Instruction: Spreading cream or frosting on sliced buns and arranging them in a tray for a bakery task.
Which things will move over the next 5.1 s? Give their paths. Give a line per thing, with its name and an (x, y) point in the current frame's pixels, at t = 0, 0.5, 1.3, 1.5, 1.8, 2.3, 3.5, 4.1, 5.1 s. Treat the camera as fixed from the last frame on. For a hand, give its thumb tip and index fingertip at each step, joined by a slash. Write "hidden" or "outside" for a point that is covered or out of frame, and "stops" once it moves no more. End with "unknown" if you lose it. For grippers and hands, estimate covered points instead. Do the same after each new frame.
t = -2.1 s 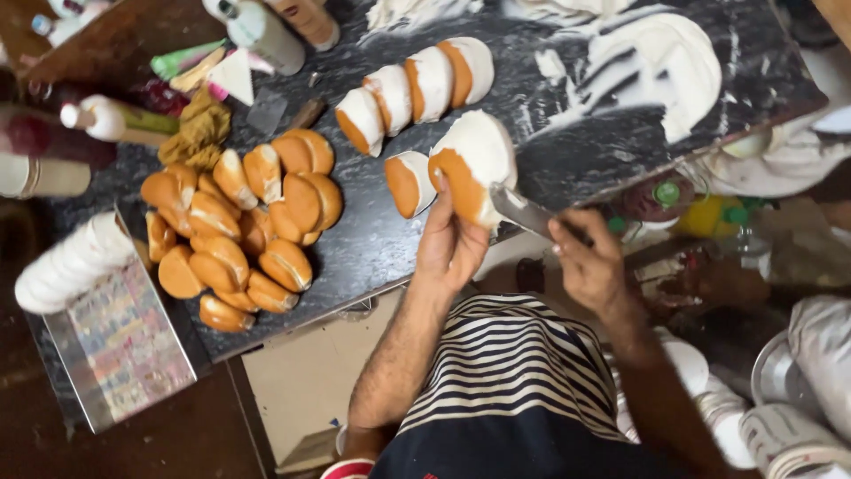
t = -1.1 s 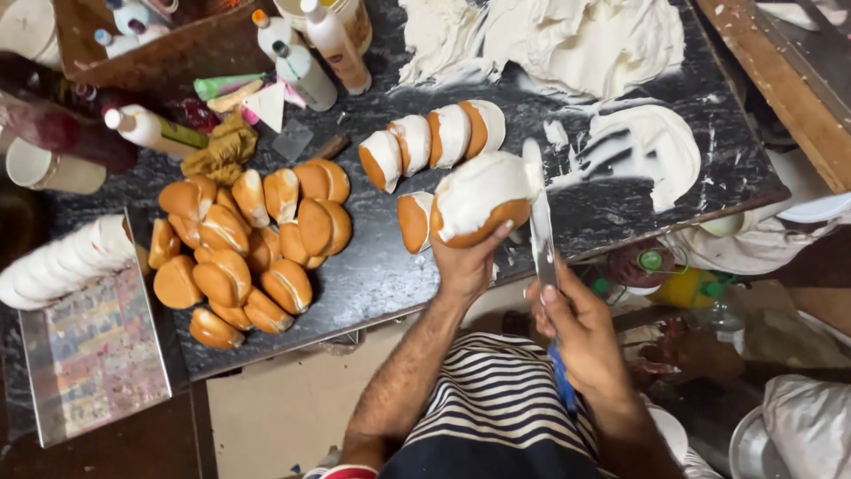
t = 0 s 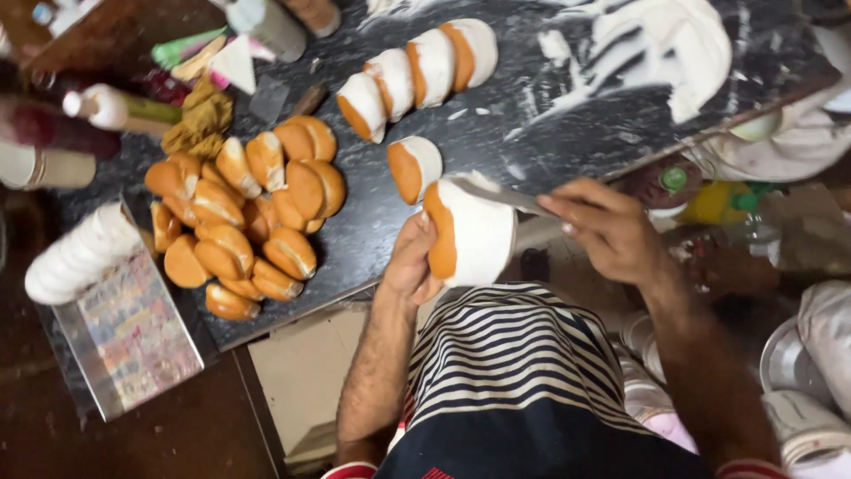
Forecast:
blue-handled icing spatula: (543, 208) (475, 185) (466, 228) (502, 280) (548, 192) (481, 230) (588, 160) (585, 219) (633, 132)
cream-filled sliced bun: (469, 230) (403, 184) (412, 193) (418, 182) (476, 257) (410, 240) (371, 182) stops
cream-filled sliced bun: (315, 189) (315, 189) (315, 189) (315, 189) (315, 189) (315, 189) (315, 189) (295, 205) (411, 252)
left hand: (436, 230)/(469, 207) (400, 208)/(413, 174) (448, 208)/(411, 178) (446, 213)/(418, 183) (456, 275)/(460, 224) (378, 233)/(415, 228) (333, 179)/(324, 177) (307, 197)/(253, 205) (365, 260)/(389, 230)
right hand: (561, 228)/(534, 206) (490, 216)/(479, 184) (479, 268)/(470, 226) (507, 297)/(477, 267) (563, 220)/(544, 185) (491, 244)/(469, 233) (573, 193)/(601, 179) (602, 227)/(595, 215) (604, 181)/(620, 146)

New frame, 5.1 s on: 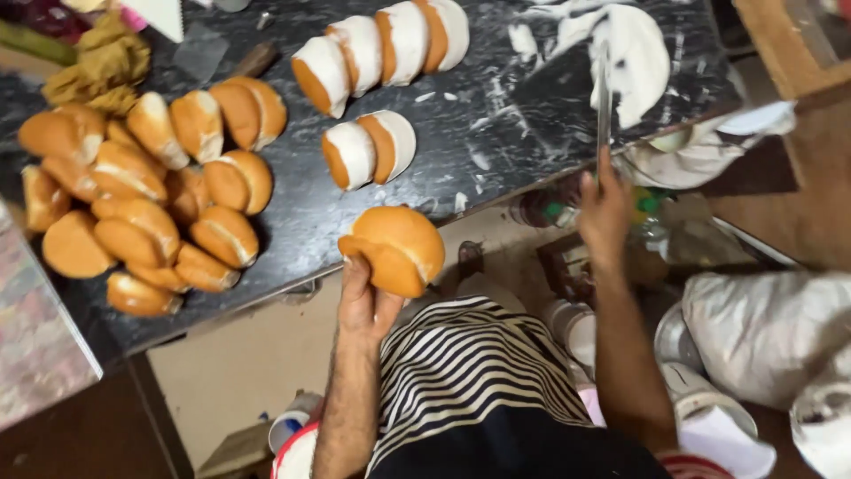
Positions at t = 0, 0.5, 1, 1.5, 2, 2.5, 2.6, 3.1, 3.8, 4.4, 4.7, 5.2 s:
blue-handled icing spatula: (604, 140) (570, 194) (541, 215) (519, 246) (515, 241) (508, 280) (519, 289) (526, 243) (494, 262) (456, 277) (514, 312) (472, 255)
cream-filled sliced bun: (394, 250) (401, 260) (428, 220) (406, 197) (409, 189) (433, 184) (431, 191) (446, 259) (378, 212) (384, 202) (395, 226) (420, 307)
left hand: (351, 259)/(373, 226) (345, 244)/(386, 227) (428, 246)/(414, 206) (429, 234)/(400, 189) (413, 226)/(398, 181) (463, 221)/(424, 188) (455, 225)/(422, 191) (407, 265)/(434, 237) (366, 250)/(370, 206) (416, 234)/(382, 214) (407, 256)/(378, 216) (379, 306)/(405, 276)
right hand: (575, 185)/(591, 152) (568, 211)/(574, 171) (546, 229)/(543, 198) (535, 293)/(530, 256) (526, 287)/(518, 253) (524, 313)/(512, 278) (556, 317)/(536, 288) (546, 259)/(532, 241) (507, 292)/(499, 266) (477, 312)/(460, 282) (544, 326)/(508, 307) (488, 264)/(461, 257)

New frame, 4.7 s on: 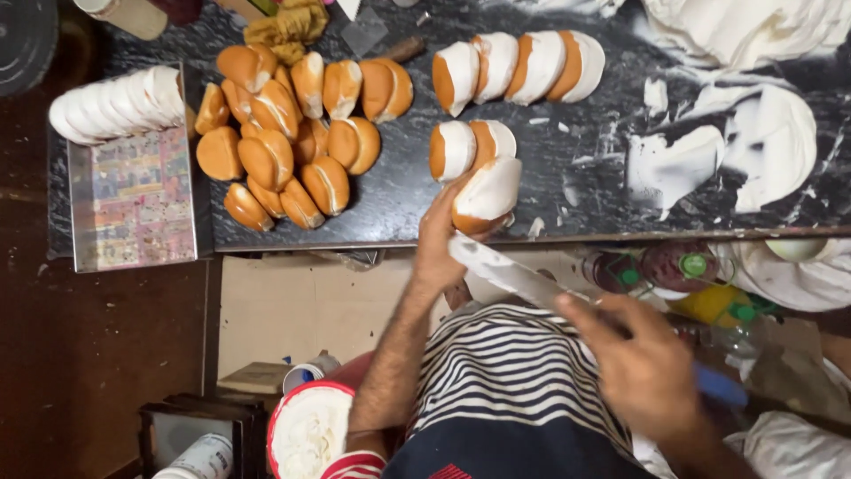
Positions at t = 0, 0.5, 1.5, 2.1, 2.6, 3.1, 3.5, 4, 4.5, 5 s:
blue-handled icing spatula: (574, 303) (551, 241) (624, 270) (774, 229) (745, 235) (666, 226) (605, 218) (612, 256) (571, 261) (586, 251)
cream-filled sliced bun: (487, 196) (481, 276) (447, 142) stops
cream-filled sliced bun: (352, 145) (352, 145) (352, 145) (379, 140) (335, 136) (319, 184) (447, 231) (500, 217) (486, 184) (509, 189)
left hand: (490, 223)/(478, 177) (448, 257)/(478, 244) (379, 138)/(350, 124) (380, 131)/(334, 102) (339, 135)/(292, 115) (274, 193)/(305, 161) (406, 208)/(439, 200) (490, 230)/(491, 198) (493, 202)/(486, 167) (514, 215)/(505, 173)
right hand: (598, 328)/(571, 295) (562, 257)/(540, 238) (617, 298)/(623, 269) (753, 245)/(778, 217) (748, 232)/(766, 209) (656, 245)/(666, 221) (605, 237)/(617, 210) (617, 256)/(619, 229) (572, 303)/(579, 266) (576, 299)/(581, 257)

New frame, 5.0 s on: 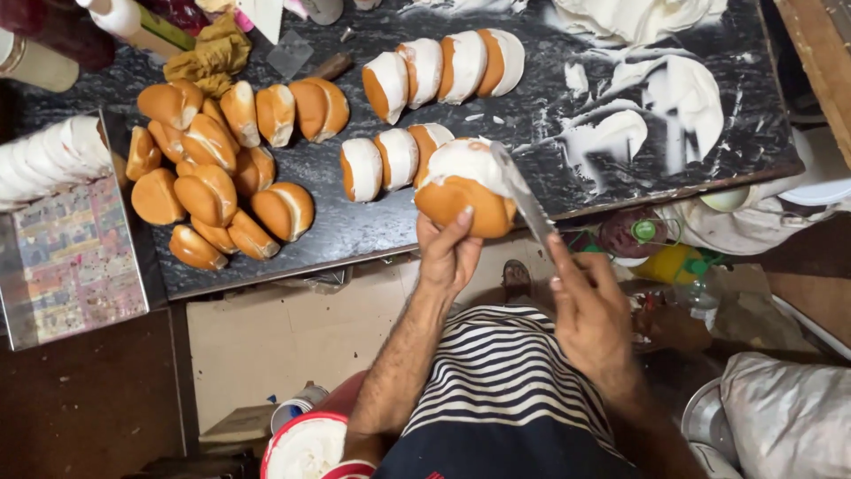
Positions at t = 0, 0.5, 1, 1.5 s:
blue-handled icing spatula: (548, 237) (544, 248) (599, 229) (539, 205)
cream-filled sliced bun: (465, 189) (507, 189) (533, 249) (473, 184)
left hand: (474, 213)/(459, 174) (530, 218)/(496, 174) (505, 236)/(530, 217) (451, 208)/(460, 177)
right hand: (547, 284)/(544, 243) (555, 299)/(559, 254) (617, 249)/(603, 221) (547, 242)/(543, 209)

